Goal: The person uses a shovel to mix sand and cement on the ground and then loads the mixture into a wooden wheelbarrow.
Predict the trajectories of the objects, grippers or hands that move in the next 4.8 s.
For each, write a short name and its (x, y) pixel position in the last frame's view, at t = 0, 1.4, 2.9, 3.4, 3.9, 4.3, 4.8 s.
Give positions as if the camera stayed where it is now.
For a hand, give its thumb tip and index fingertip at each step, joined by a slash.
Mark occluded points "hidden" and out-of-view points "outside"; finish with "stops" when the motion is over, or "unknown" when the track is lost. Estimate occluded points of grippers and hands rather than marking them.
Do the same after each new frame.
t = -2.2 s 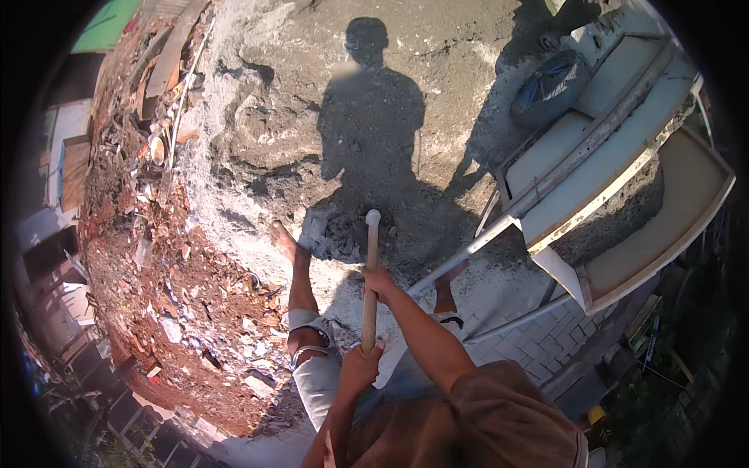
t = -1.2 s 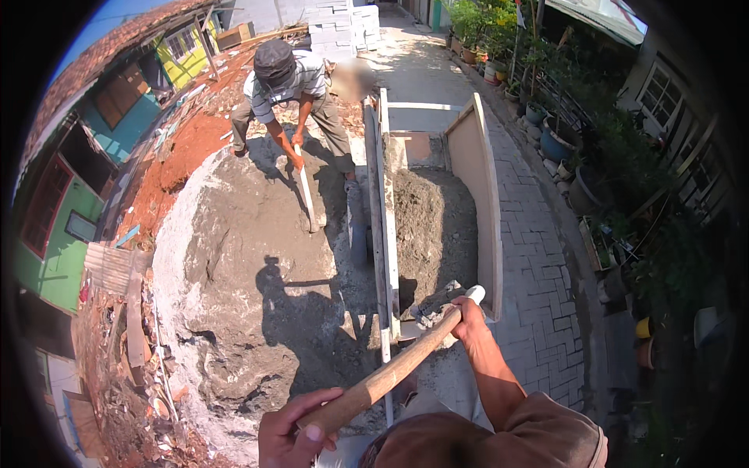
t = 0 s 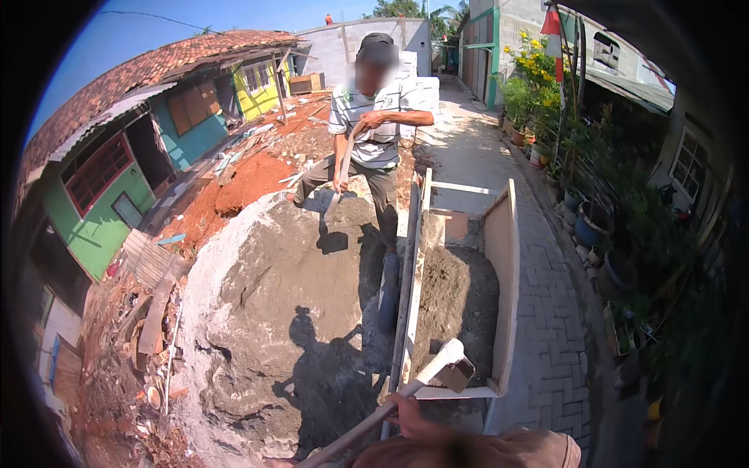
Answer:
long wooden-handled hoe: (392, 405) (297, 392) (429, 303) (371, 411) (246, 304) (288, 395) (329, 416)
left hand: outside (311, 417)/(315, 427) (278, 303)/(284, 304) outside (282, 380)/(280, 388) (298, 421)/(302, 434) (295, 453)/outside
right hand: (389, 395)/(391, 398) (301, 404)/(306, 404) (446, 289)/(451, 295) (362, 400)/(367, 398) (240, 317)/(249, 318) (300, 405)/(307, 405) (345, 403)/(347, 408)

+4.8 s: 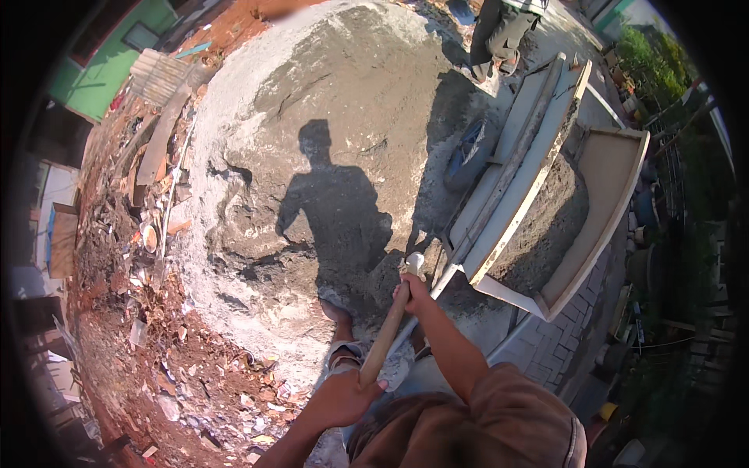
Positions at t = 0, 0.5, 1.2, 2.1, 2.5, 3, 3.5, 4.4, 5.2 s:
long wooden-handled hoe: (398, 304) (520, 335) (570, 313) (403, 281) (222, 134) (338, 217) (369, 270) (516, 347) (510, 324)
left hand: (380, 383)/(358, 399) (563, 335)/(530, 329) (407, 308)/(410, 312) (347, 439)/(344, 433) (320, 253)/(320, 263) (378, 262)/(381, 273) (363, 328)/(350, 344) (574, 342)/(533, 320) (343, 322)/(348, 336)
right hand: (401, 277)/(400, 282) (524, 324)/(520, 323) (596, 307)/(594, 310) (413, 260)/(403, 260) (209, 156)/(218, 136) (343, 232)/(352, 227) (367, 259)/(367, 267) (512, 335)/(504, 336) (542, 320)/(536, 320)

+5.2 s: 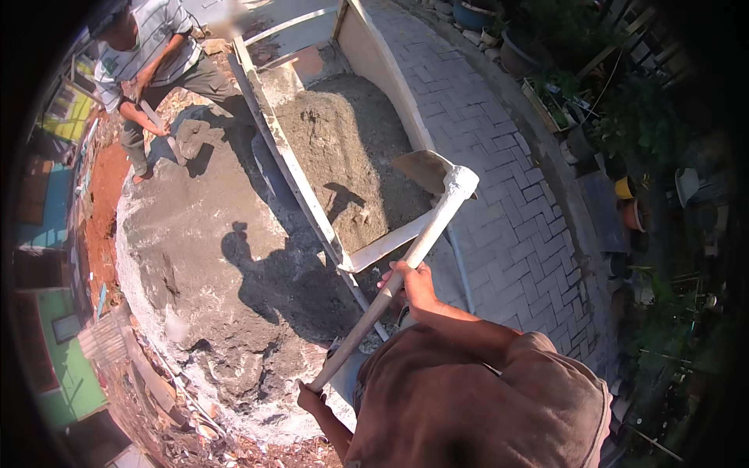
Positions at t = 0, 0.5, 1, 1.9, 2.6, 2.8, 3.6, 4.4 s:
long wooden-handled hoe: (400, 275) (431, 301) (364, 315) (149, 307) (240, 311) (254, 321) (341, 338) (367, 232)
left hand: (296, 379)/(310, 383) (278, 368)/(263, 365) (293, 415)/(298, 418) (210, 317)/(223, 322) (258, 335)/(268, 343) (257, 346)/(267, 359) (251, 417)/(254, 396) (253, 352)/(262, 349)
right hand: (398, 262)/(398, 264) (422, 293)/(422, 292) (365, 287)/(366, 288) (154, 329)/(157, 319) (247, 310)/(250, 310) (261, 316)/(265, 316) (369, 295)/(372, 295) (364, 223)/(371, 212)

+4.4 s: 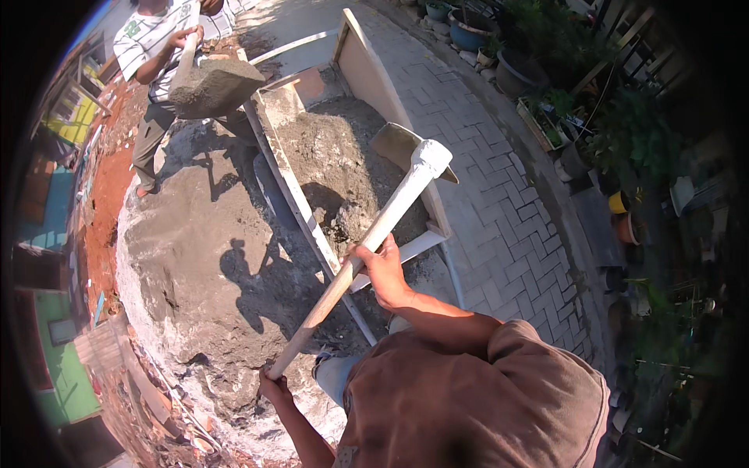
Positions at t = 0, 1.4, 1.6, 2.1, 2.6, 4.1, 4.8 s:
long wooden-handled hoe: (360, 255) (279, 309) (293, 338) (315, 362) (355, 353) (368, 301) (112, 319)
left hand: (255, 370)/(263, 367) (308, 351)/(317, 358) (313, 373)/(324, 383) (304, 415)/(301, 430) (256, 416)/(270, 383) (327, 421)/(337, 418) (253, 368)/(246, 373)
right hand: (356, 247)/(362, 236) (277, 301)/(283, 289) (297, 333)/(301, 321) (321, 333)/(325, 336) (384, 324)/(388, 326) (355, 295)/(356, 301) (98, 389)/(85, 358)

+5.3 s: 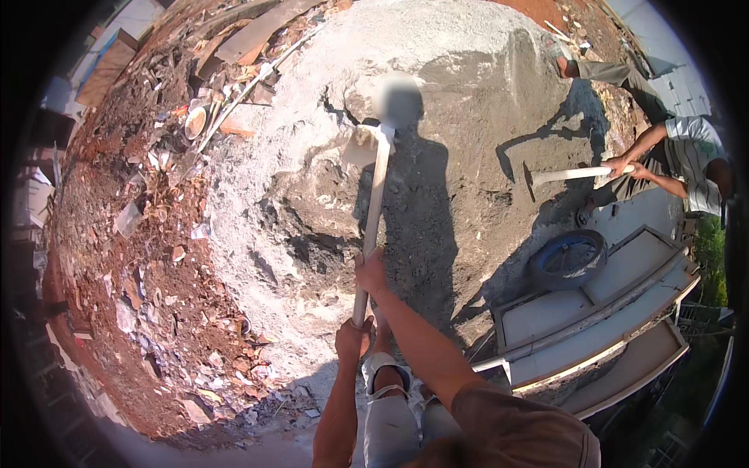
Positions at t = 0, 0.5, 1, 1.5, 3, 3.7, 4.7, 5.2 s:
long wooden-handled hoe: (372, 222) (380, 290) (470, 442) (550, 444) (568, 442) (591, 76) (440, 339) (503, 438)
left hand: (368, 318)/(355, 326) (381, 368)/(354, 372) outside outside/(599, 450) (475, 403)/(481, 384) (476, 273)/(457, 262) (421, 409)/(383, 414) outside
right hand: (350, 260)/(366, 256) (371, 286)/(371, 289) (451, 390)/(449, 391) (532, 431)/(532, 432) (588, 462)/(587, 455) (524, 238)/(516, 228) (432, 326)/(415, 330) (488, 406)/(481, 402)

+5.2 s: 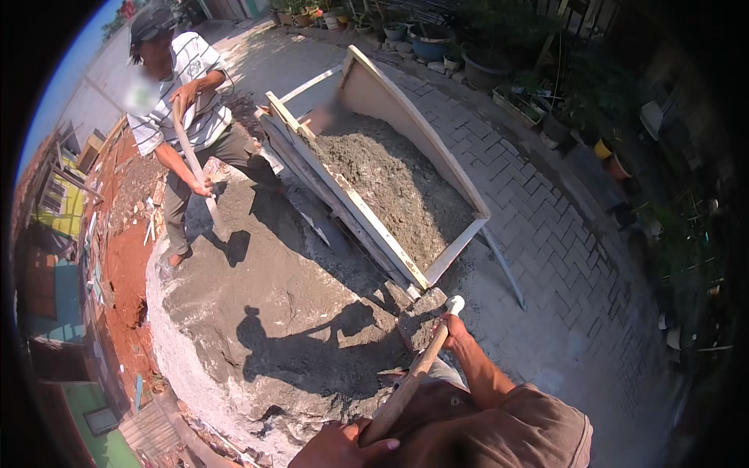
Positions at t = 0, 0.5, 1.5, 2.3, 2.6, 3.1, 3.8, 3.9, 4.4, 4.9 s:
long wooden-handled hoe: (424, 363) (423, 238) (362, 365) (206, 424) (286, 438) (299, 398) (386, 338) (401, 338) (383, 223) (398, 249)
left hand: (404, 439)/(377, 428) (333, 252)/(309, 219) (351, 451)/(345, 457) (265, 434)/(279, 438) (312, 435)/(328, 439) (311, 429)/(320, 440) (343, 352)/(338, 339) (362, 339)/(353, 316) (221, 216)/(232, 226) (270, 325)/(284, 330)
right hand: (443, 313)/(442, 315) (477, 226)/(480, 228) (363, 311)/(366, 313) (229, 441)/(229, 430) (307, 443)/(312, 434) (309, 401)/(319, 402) (405, 323)/(406, 323) (422, 319)/(423, 320) (430, 217)/(428, 221) (408, 228)/(415, 228)

